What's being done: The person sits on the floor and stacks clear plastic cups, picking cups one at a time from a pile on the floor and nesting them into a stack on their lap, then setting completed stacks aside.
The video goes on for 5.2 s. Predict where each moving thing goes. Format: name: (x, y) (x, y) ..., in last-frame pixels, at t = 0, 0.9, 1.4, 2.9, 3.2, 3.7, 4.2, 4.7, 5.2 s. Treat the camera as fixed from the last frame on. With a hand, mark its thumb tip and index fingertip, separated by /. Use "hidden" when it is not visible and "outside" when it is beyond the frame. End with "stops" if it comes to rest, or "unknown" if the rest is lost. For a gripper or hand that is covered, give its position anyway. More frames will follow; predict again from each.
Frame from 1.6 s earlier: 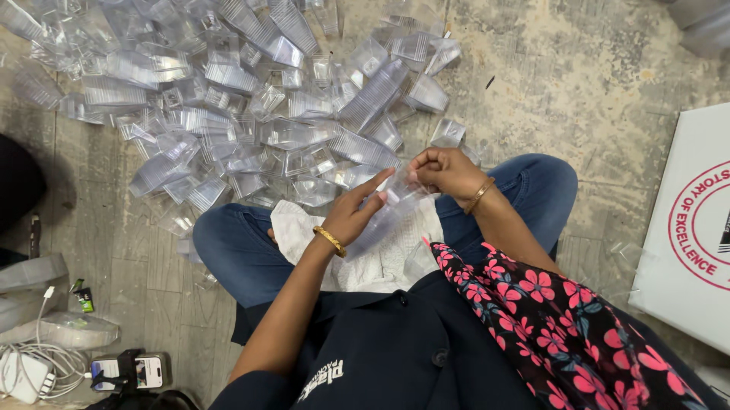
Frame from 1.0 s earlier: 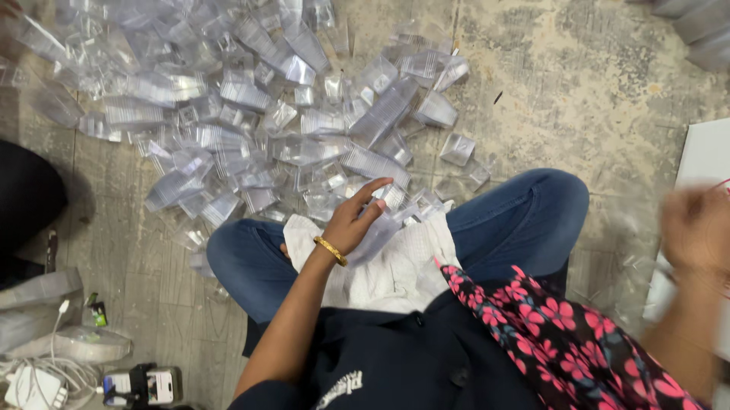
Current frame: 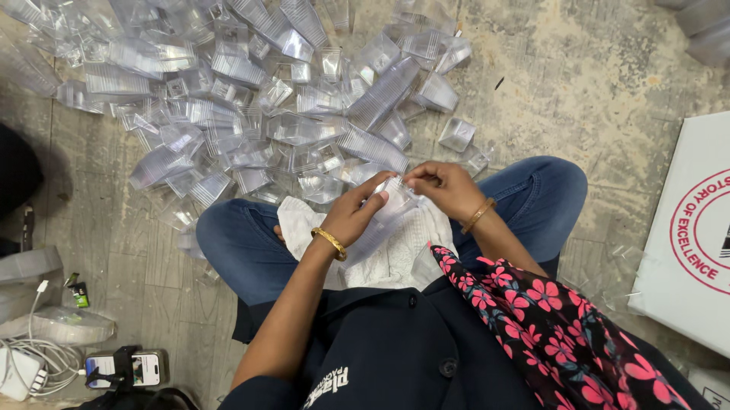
stack of clear plastic cups: (383, 212) (363, 217) (364, 214) (348, 193) (344, 185) (346, 182) (346, 198) (380, 210) (383, 215)
left hand: (383, 196)/(391, 175) (364, 188)/(372, 174) (348, 166)/(370, 167) (301, 163)/(345, 140) (317, 175)/(323, 138) (332, 180)/(323, 136) (336, 171)/(346, 152) (369, 181)/(389, 161) (371, 181)/(395, 167)
right hand: (416, 183)/(412, 180) (452, 152)/(445, 151) (407, 191)/(395, 170) (366, 248)/(374, 158) (365, 244)/(366, 177) (364, 228)/(366, 169) (424, 178)/(443, 119) (430, 175)/(420, 167) (459, 151)/(456, 155)

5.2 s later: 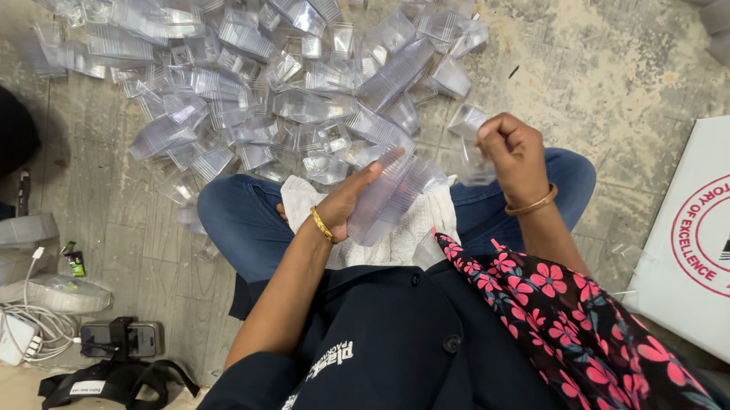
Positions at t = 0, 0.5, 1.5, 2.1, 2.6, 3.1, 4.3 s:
stack of clear plastic cups: (388, 200) (390, 200) (389, 202) (366, 193) (363, 158) (380, 161) outside
left hand: (379, 165)/(403, 152) (387, 167)/(406, 162) (382, 166)/(398, 144) (346, 150)/(373, 143) (333, 132)/(342, 120) (355, 133)/(362, 120) (320, 192)/(317, 173)
right hand: (469, 140)/(466, 144) (443, 175)/(439, 174) (428, 141)/(414, 140) (466, 147)/(478, 125) (445, 181)/(442, 147) (390, 220)/(408, 129) (687, 30)/(663, 42)

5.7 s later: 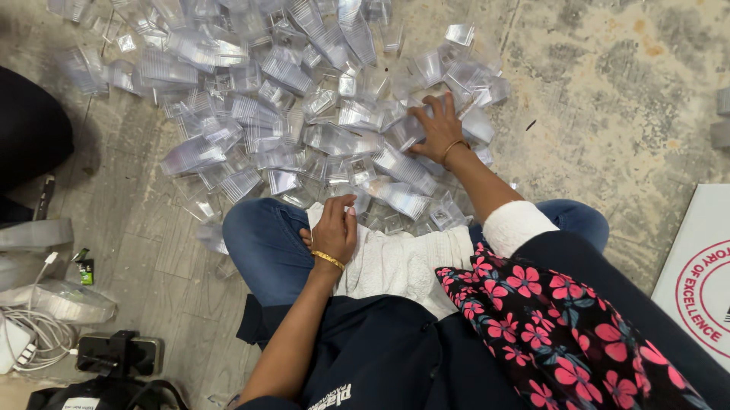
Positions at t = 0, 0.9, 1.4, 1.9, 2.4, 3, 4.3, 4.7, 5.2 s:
tall stack of clear plastic cups: (408, 128) (398, 218) (404, 219) (396, 206) (378, 221) (385, 224) (385, 223) (379, 227) (381, 226)
left hand: (351, 210)/(353, 197) (371, 208)/(406, 199) (385, 205)/(395, 190) (392, 230)/(375, 191) (369, 199)/(375, 198) (401, 202)/(379, 201) (395, 207)/(379, 193) stops
right hand: (412, 152)/(411, 112) (432, 199)/(421, 180) (445, 200)/(436, 181) (422, 208)/(418, 187) (418, 221)/(415, 209) (418, 215)/(411, 189) (494, 159)/(496, 151) (478, 167)/(471, 155) (412, 214)/(405, 197)

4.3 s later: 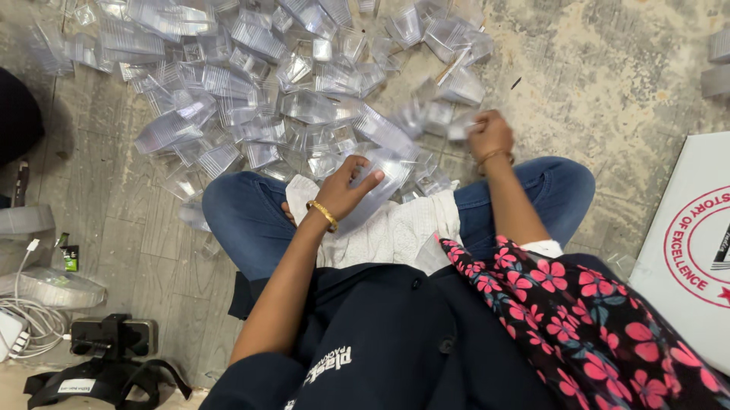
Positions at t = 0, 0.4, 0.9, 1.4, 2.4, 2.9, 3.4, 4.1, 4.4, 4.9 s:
tall stack of clear plastic cups: (371, 190) (365, 195) (366, 195) (355, 191) (355, 196) (357, 184) (368, 185) (377, 185) (379, 180) (392, 173)
short stack of clear square cups: (462, 126) (465, 118) (472, 114) stops
left hand: (380, 175)/(365, 164) (374, 177)/(367, 165) (378, 174)/(369, 165) (368, 164)/(367, 152) (372, 176)/(365, 159) (368, 175)/(365, 150) (381, 168)/(381, 141) (391, 166)/(385, 168) (395, 170)/(383, 163) (403, 187)/(390, 149)
right hand: (482, 125)/(484, 116) (465, 132)/(458, 120) (399, 182)/(391, 166) (470, 131)/(463, 116) (431, 152)/(430, 132) (449, 140)/(444, 121) (400, 178)/(393, 154) (417, 173)/(410, 151) (419, 171)/(412, 149) (417, 166)/(411, 164)

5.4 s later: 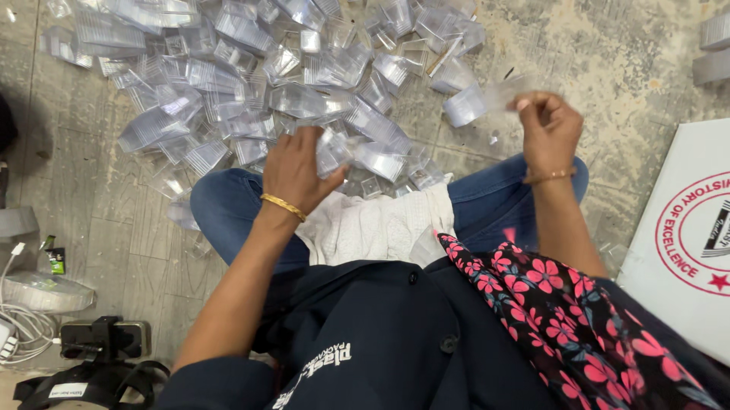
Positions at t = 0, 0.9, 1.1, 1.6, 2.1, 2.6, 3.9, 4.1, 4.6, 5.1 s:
tall stack of clear plastic cups: (328, 153) (380, 172) (383, 170) (373, 181) (377, 187) (380, 179) (327, 169) (326, 168) (324, 169) (316, 177)
short stack of clear square cups: (465, 106) (465, 106) (465, 106) (465, 106) (465, 106) (465, 106) (462, 89) (454, 84) (532, 122) outside
left hand: (349, 171)/(325, 135) (391, 188)/(380, 142) (393, 190)/(385, 146) (375, 170)/(372, 148) (384, 174)/(383, 142) (386, 173)/(389, 145) (337, 171)/(328, 151) (335, 167)/(325, 148) (328, 168)/(319, 151) (320, 173)/(312, 157)
right hand: (517, 104)/(514, 102) (399, 167)/(388, 165) (404, 170)/(400, 166) (465, 113)/(463, 99) (413, 173)/(398, 164) (414, 171)/(400, 153) (461, 106)/(470, 86) (442, 110)/(466, 70) (497, 138)/(479, 129) (580, 60)/(585, 43)

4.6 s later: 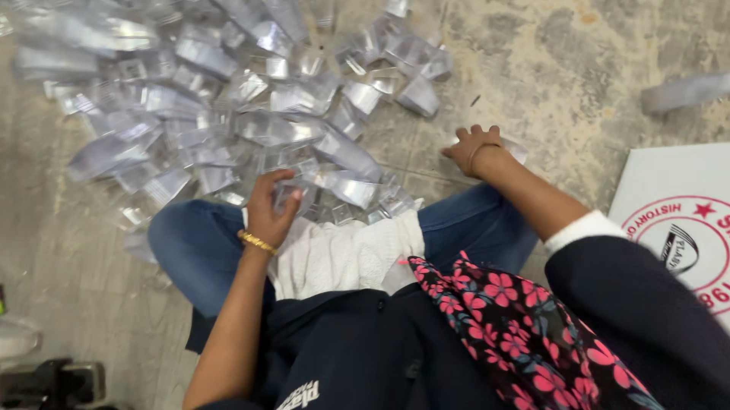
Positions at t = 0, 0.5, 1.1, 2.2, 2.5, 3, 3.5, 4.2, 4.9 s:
tall stack of clear plastic cups: (293, 194) (285, 203) (289, 190) (306, 173) (316, 181) (326, 181) (315, 181) (315, 181) (337, 169)
short stack of clear square cups: (496, 153) (683, 21) (683, 21) hidden hidden hidden hidden hidden hidden
clear plastic cup: hidden hidden hidden hidden hidden (344, 175) (425, 139) stops
left hand: (297, 193)/(288, 175) (290, 198)/(281, 182) (289, 180)/(279, 174) (292, 151)/(310, 144) (309, 154)/(322, 146) (323, 167)/(326, 143) (306, 155)/(319, 145) (309, 153)/(322, 144) (334, 174)/(340, 155)
right hand: (466, 159)/(449, 149) (541, 86)/(545, 70) (388, 153)/(384, 134) (389, 157)/(380, 142) (337, 184)/(327, 164) (366, 172)/(361, 153) (409, 170)/(411, 155) (448, 165)/(448, 159) (361, 174)/(381, 127)

